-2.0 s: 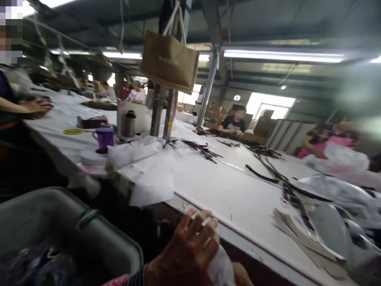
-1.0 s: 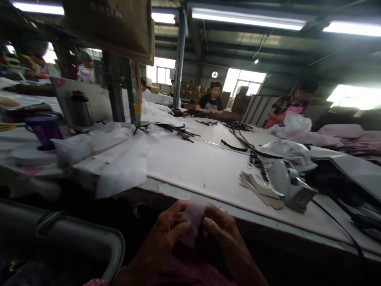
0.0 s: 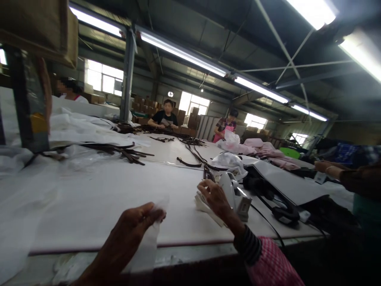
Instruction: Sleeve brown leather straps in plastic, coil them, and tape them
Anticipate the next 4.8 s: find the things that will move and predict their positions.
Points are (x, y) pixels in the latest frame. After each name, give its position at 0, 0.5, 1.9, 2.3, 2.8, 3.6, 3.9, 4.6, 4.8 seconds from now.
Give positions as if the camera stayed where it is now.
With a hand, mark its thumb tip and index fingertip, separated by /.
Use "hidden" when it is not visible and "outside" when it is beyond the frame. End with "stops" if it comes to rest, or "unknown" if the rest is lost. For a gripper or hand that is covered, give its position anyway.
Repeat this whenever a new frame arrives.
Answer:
translucent plastic sleeve: (149, 242) (150, 221) outside outside outside outside outside outside outside
brown leather strap with metal clasps: (201, 160) (201, 160) (128, 192) (131, 191) (137, 191) (149, 196) (148, 204) (122, 231) (123, 236)
left hand: (164, 210)/(160, 224) (155, 212)/(150, 221) outside outside outside outside outside outside unknown
right hand: (199, 187)/(199, 191) (208, 173)/(211, 173) (74, 237)/(94, 224) (84, 239)/(101, 227) (94, 238)/(110, 227) (116, 248)/(121, 241) (122, 280)/(130, 267) unknown

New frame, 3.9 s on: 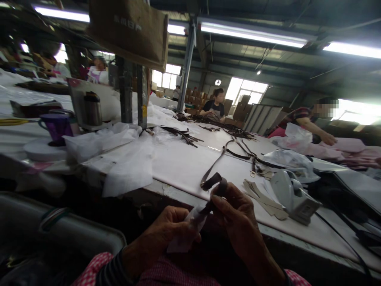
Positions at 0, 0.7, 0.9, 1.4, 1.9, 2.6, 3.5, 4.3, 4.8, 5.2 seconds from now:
translucent plastic sleeve: (187, 230) (182, 237) (172, 255) (174, 237) (174, 227) (176, 232) (165, 239) (199, 212) (184, 235) (216, 213)
brown leather strap with metal clasps: (215, 168) (199, 178) (198, 182) (224, 172) (241, 182) (244, 209) (261, 221) (280, 208) (235, 186) (274, 167)
left hand: (199, 226)/(198, 231) (189, 240)/(188, 254) (175, 260)/(168, 280) (179, 250)/(179, 245) (186, 235)/(182, 242) (188, 247)/(183, 244) (205, 208)/(194, 214) (220, 215)/(206, 222) (224, 211)/(212, 203) (233, 178)/(227, 190)

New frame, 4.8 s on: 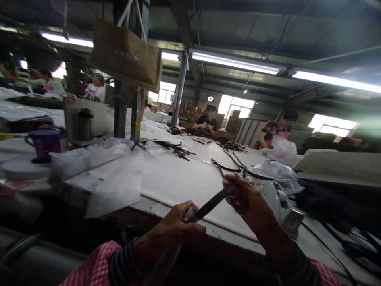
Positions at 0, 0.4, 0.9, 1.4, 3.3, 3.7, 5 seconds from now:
translucent plastic sleeve: (167, 258) (197, 230) (200, 228) (194, 229) (161, 181) (158, 166) (173, 163)
brown leather strap with metal clasps: (215, 201) (238, 181) (247, 157) (239, 156) (203, 103) (186, 89) (191, 93)
left hand: (208, 228)/(197, 221) (212, 193)/(210, 206) (230, 175)/(226, 180) (201, 189)/(204, 196) (196, 98)/(195, 101) (204, 38)/(206, 41) (215, 31)/(214, 37)
right hand: (234, 174)/(226, 178) (271, 134)/(239, 146) (295, 92)/(240, 104) (284, 92)/(241, 102) (264, 12)/(234, 35) outside outside

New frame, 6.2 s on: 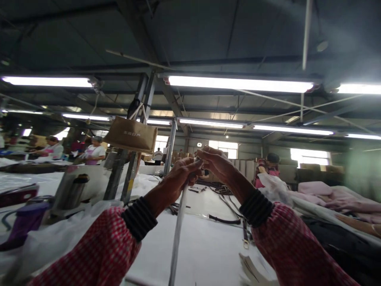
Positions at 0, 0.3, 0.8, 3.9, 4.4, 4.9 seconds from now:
translucent plastic sleeve: (178, 230) (188, 259) (208, 244) hidden hidden outside
brown leather strap with metal clasps: (179, 222) (189, 254) (208, 244) hidden hidden outside
left hand: (205, 158)/(200, 167) (194, 157)/(193, 162) (171, 204)/(175, 205) unknown
right hand: (198, 151)/(202, 156) (187, 193)/(180, 204) (196, 236)/(202, 251) unknown

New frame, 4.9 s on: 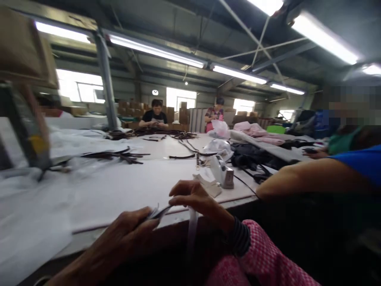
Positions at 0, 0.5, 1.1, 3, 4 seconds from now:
translucent plastic sleeve: (192, 226) (157, 186) (134, 160) (143, 166) (149, 202)
brown leather strap with metal clasps: (164, 211) (157, 186) (134, 160) (142, 157) (149, 202)
left hand: (161, 221)/(149, 234) (147, 152)/(154, 162) (106, 121)/(121, 129) (152, 163)/(149, 166) (154, 212)/(152, 209)
right hand: (167, 202)/(169, 200) (157, 181)/(153, 190) (139, 184)/(134, 195) (144, 190)/(135, 203) (162, 203)/(154, 199)

